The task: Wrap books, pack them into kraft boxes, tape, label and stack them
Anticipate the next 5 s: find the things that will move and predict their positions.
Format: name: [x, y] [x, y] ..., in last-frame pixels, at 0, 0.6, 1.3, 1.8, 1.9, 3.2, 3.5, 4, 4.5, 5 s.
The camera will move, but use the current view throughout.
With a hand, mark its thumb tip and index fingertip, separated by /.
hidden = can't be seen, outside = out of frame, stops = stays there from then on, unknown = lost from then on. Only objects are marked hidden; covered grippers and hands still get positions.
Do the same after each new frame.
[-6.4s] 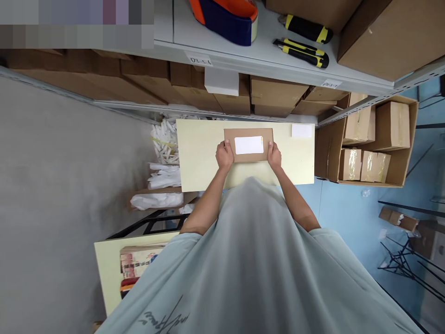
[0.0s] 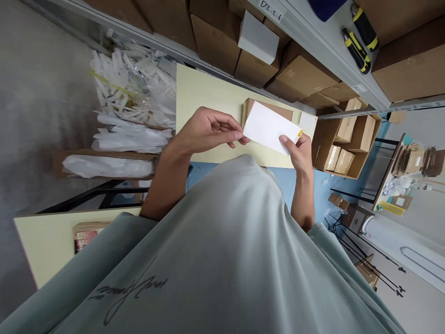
white label with yellow corner mark: [272, 129] [252, 142] [275, 130] [272, 129] [274, 126] [281, 148] [280, 150] [280, 137] [279, 136] [266, 122]
white label backing paper: hidden [237, 129] [174, 103] outside hidden hidden hidden hidden hidden hidden
left hand: [251, 139]/[241, 138] [245, 140]/[238, 140] [155, 101]/[154, 101] [184, 73]/[179, 76] [218, 94]/[215, 102] [291, 144]/[281, 143] [294, 148]/[283, 147] [277, 135]/[267, 131] [277, 133]/[266, 134] [259, 120]/[255, 119]
right hand: [280, 136]/[278, 138] [242, 134]/[246, 139] [289, 134]/[289, 137] [286, 135]/[286, 138] [286, 136]/[285, 138] [297, 144]/[292, 144] [293, 144]/[291, 146] [297, 145]/[295, 148] [295, 139]/[293, 141] [279, 126]/[280, 129]

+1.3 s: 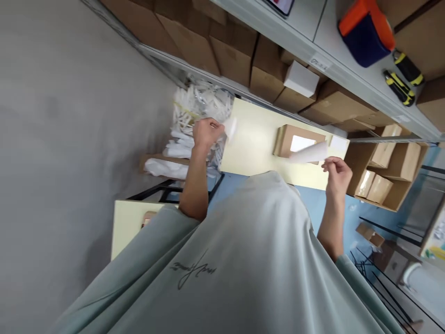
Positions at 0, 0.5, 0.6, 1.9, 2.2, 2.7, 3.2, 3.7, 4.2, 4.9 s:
white label with yellow corner mark: [309, 153] [306, 152] [309, 150] [311, 168] [310, 170] [311, 158] [310, 157] [298, 142] [295, 142] [293, 142]
white label backing paper: [230, 128] [159, 70] hidden hidden hidden hidden hidden hidden hidden hidden
left hand: [218, 127]/[218, 127] [244, 108]/[239, 110] [265, 123]/[261, 128] [322, 167]/[312, 164] [325, 170]/[314, 168] [309, 156]/[299, 153] [309, 155]/[298, 154] [292, 141]/[288, 141] [288, 141]/[286, 141] [287, 139]/[283, 141]
right hand: [323, 159]/[322, 161] [321, 160]/[320, 161] [321, 161]/[319, 162] [327, 166]/[322, 166] [324, 165]/[321, 167] [329, 167]/[326, 170] [326, 161]/[324, 163] [310, 147]/[310, 150] stops

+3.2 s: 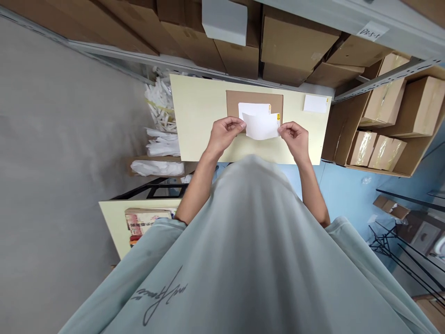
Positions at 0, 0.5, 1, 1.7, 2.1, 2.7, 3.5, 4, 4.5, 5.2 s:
small taped kraft box: [254, 109] [254, 109] [254, 109] [254, 109] [254, 109] [254, 109] [254, 109] [254, 109] [266, 126] [314, 171]
white label with yellow corner mark: [262, 126] [255, 112] [255, 113] [255, 114] [255, 114] [255, 113] [254, 115] [253, 115] [266, 108] [325, 156]
left hand: [249, 122]/[242, 125] [242, 111]/[236, 111] [242, 112]/[238, 112] [242, 111]/[237, 114] [241, 111]/[237, 114] [248, 114]/[237, 112] [248, 122]/[248, 106] [235, 131]/[216, 118] [242, 133]/[229, 122] [298, 169]/[291, 155]
right hand: [277, 127]/[279, 131] [269, 114]/[270, 118] [271, 116]/[270, 117] [271, 116]/[270, 118] [271, 116]/[270, 119] [266, 113]/[271, 118] [262, 121]/[264, 107] [276, 135]/[285, 125] [292, 137]/[295, 124] [329, 196]/[335, 181]

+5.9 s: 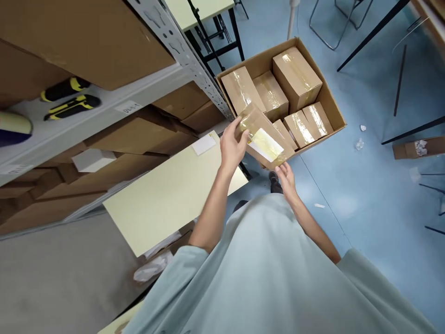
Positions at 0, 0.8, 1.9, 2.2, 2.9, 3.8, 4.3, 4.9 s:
left hand: [249, 130]/[242, 118] [252, 125]/[251, 120] [271, 123]/[252, 109] [270, 123]/[251, 109] [272, 120]/[252, 111] [275, 138]/[264, 130] [274, 143]/[263, 136] [271, 150]/[264, 142]
right hand: [275, 167]/[276, 160] [262, 150]/[262, 150] [276, 140]/[272, 130] [275, 143]/[274, 129] [276, 144]/[274, 131] stops

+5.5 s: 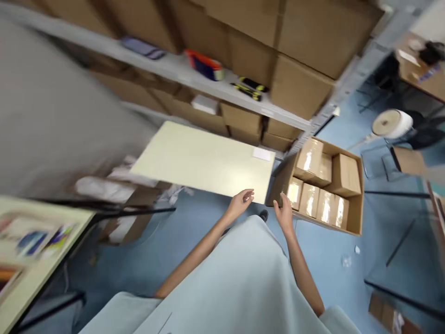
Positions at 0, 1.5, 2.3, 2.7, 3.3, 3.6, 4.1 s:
orange and black book: [6, 276] [6, 276] outside outside outside [25, 202] [165, 192]
left hand: [253, 198]/[255, 192] outside outside outside outside outside [128, 198]/[144, 187]
right hand: [275, 200]/[278, 193] outside outside outside outside outside/[41, 215] [134, 188]/[147, 190]

